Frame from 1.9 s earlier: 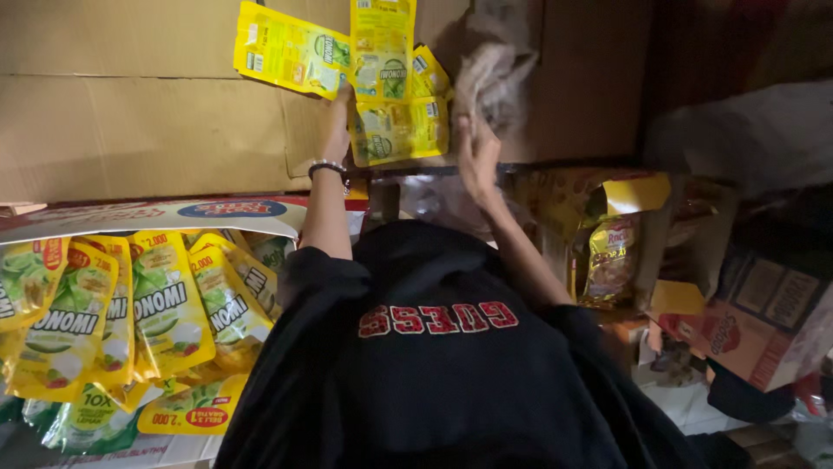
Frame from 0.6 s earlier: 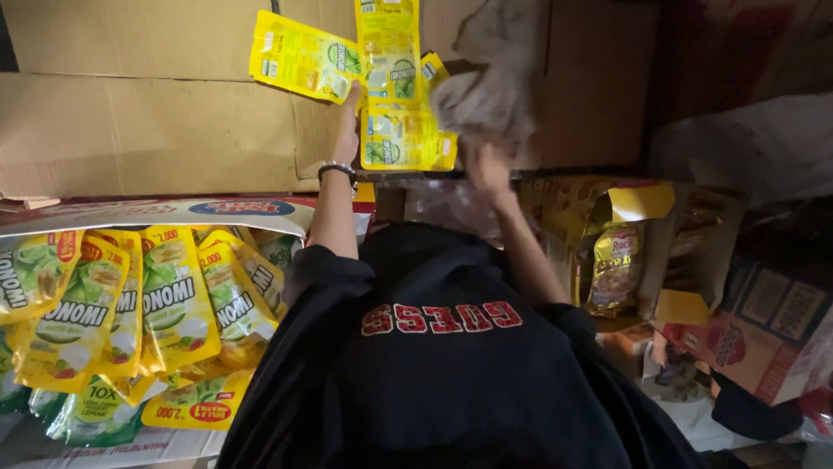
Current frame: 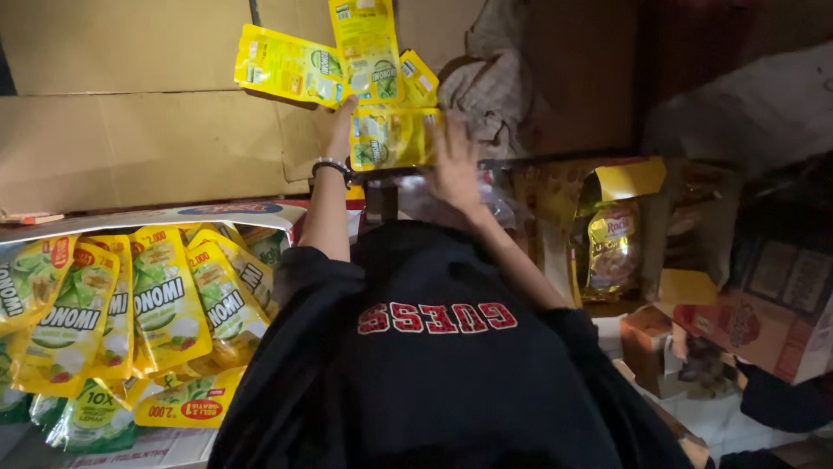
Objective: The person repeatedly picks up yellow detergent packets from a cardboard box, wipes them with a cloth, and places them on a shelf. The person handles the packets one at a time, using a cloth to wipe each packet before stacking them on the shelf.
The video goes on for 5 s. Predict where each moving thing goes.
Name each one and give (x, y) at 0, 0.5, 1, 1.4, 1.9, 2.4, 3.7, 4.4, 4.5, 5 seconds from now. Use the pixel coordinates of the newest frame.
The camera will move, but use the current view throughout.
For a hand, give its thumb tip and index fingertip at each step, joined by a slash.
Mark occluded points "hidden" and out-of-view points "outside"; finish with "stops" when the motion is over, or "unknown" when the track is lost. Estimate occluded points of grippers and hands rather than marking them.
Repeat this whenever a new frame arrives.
bunch of yellow detergent packets: (364, 89) (392, 103) (404, 93) (400, 92) (407, 94) (479, 112) (421, 117) (417, 125) (417, 124) (462, 93)
left hand: (355, 94)/(344, 84) (401, 89)/(399, 80) (375, 87)/(383, 94) (392, 120)/(411, 89) (376, 88)/(391, 46) (411, 105)/(423, 99) (394, 43)/(397, 66) (404, 70)/(389, 82) (395, 56)/(376, 85) (408, 78)/(412, 65)
right hand: (421, 171)/(431, 122) (389, 147)/(426, 104) (426, 129)/(424, 111) (388, 162)/(427, 111) (407, 134)/(415, 107) (493, 116)/(494, 96) (431, 121)/(417, 109) (428, 142)/(414, 125) (434, 139)/(415, 127) (472, 115)/(456, 98)

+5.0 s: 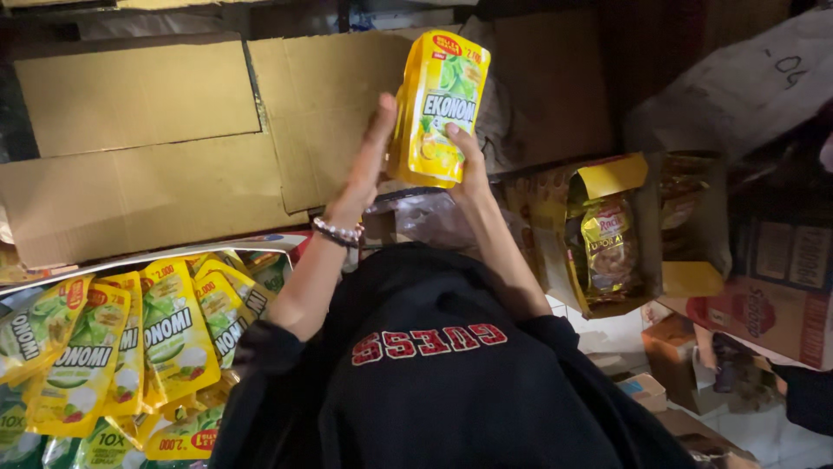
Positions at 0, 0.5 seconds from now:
left hand: (386, 99)/(392, 90) (443, 138)/(433, 115)
right hand: (451, 129)/(437, 116) (469, 125)/(466, 106)

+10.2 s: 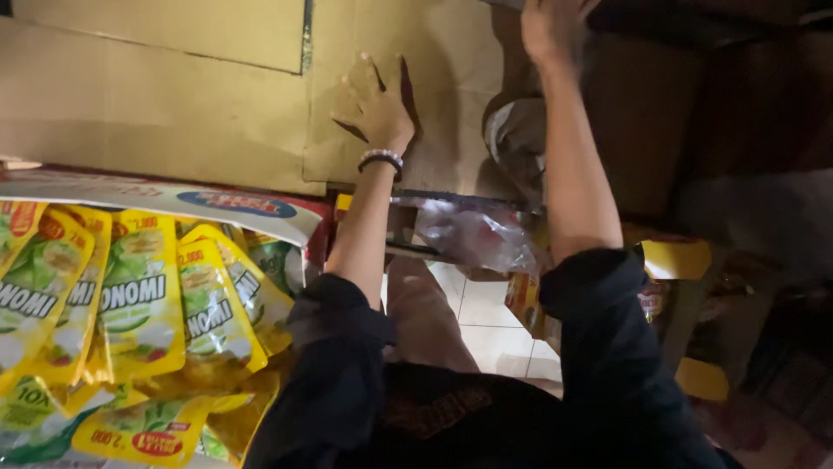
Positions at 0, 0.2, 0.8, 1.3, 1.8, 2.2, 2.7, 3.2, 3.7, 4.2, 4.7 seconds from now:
bunch of yellow detergent packets: (36, 293) (36, 293) (36, 293) (36, 293) (36, 293) (36, 293) (111, 312) (93, 312) outside (6, 424) (268, 276)
left hand: (393, 114)/(396, 52) (396, 123)/(396, 64) (404, 120)/(400, 93) (424, 138)/(415, 111) (408, 137)/(400, 113) (208, 194)/(183, 177) (65, 272)/(54, 257) (51, 258)/(45, 245) outside (54, 398)/(18, 390) (217, 319)/(184, 313)
right hand: outside (446, 74)/(464, 28) (401, 137)/(403, 103) (394, 150)/(396, 111) (389, 147)/(395, 119) (281, 172)/(271, 143) (105, 315)/(62, 295) (116, 287)/(92, 258) (93, 324)/(65, 249) (199, 343)/(203, 198) (324, 259)/(332, 202)

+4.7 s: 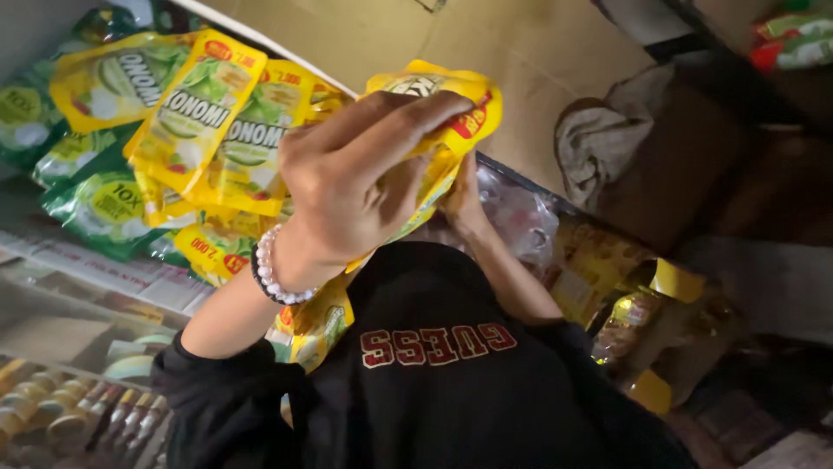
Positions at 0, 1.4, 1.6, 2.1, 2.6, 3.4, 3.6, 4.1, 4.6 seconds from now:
grey wiping cloth: (605, 137) (605, 137) (605, 137) (605, 137) (605, 137) (605, 137) (605, 137) (620, 129) (597, 73)
bunch of yellow detergent packets: (429, 137) (616, 195) (635, 200) (635, 199) (644, 155) (608, 64) (573, 68) (546, 86) (503, 90)
left hand: (443, 131)/(458, 98) (711, 142)/(767, 135) (721, 139)/(773, 140) (736, 186)/(752, 187) (680, 153)/(687, 163) (585, 2)/(602, 19) (538, 38)/(550, 44) (512, 42)/(514, 54) (488, 86)/(492, 77)
right hand: (432, 161)/(447, 116) (566, 238)/(584, 183) (594, 240)/(622, 193) (591, 216)/(604, 171) (584, 165)/(633, 153) (640, 105)/(653, 85) (604, 108)/(608, 95) (632, 138)/(658, 129) (545, 101)/(560, 85)

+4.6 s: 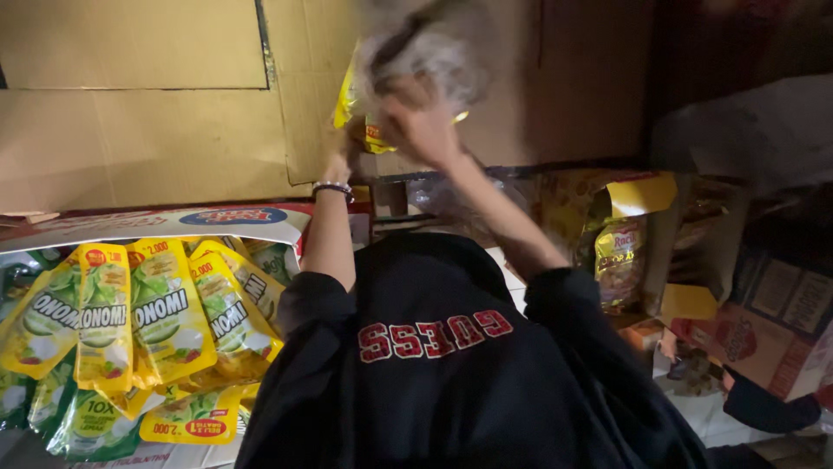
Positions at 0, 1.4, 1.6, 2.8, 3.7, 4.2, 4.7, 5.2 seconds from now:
grey wiping cloth: (427, 55) (432, 63) (369, 66) (368, 82) (528, 71) (458, 75) (468, 63) (443, 75)
bunch of yellow detergent packets: (371, 111) (376, 89) (443, 125) (459, 143) (407, 88) (380, 85) (390, 92) (362, 97)
left hand: (355, 117)/(354, 106) (360, 109)/(357, 103) (350, 109)/(340, 95) (355, 97)/(359, 103) (358, 104)/(355, 97) (398, 138)/(394, 109) (405, 146)/(393, 106) (405, 147)/(373, 103)
right hand: (382, 122)/(384, 102) (415, 97)/(407, 87) (348, 114)/(340, 95) (367, 154)/(352, 136) (517, 96)/(517, 91) (429, 118)/(420, 98) (437, 77)/(439, 57) (433, 125)/(434, 120)

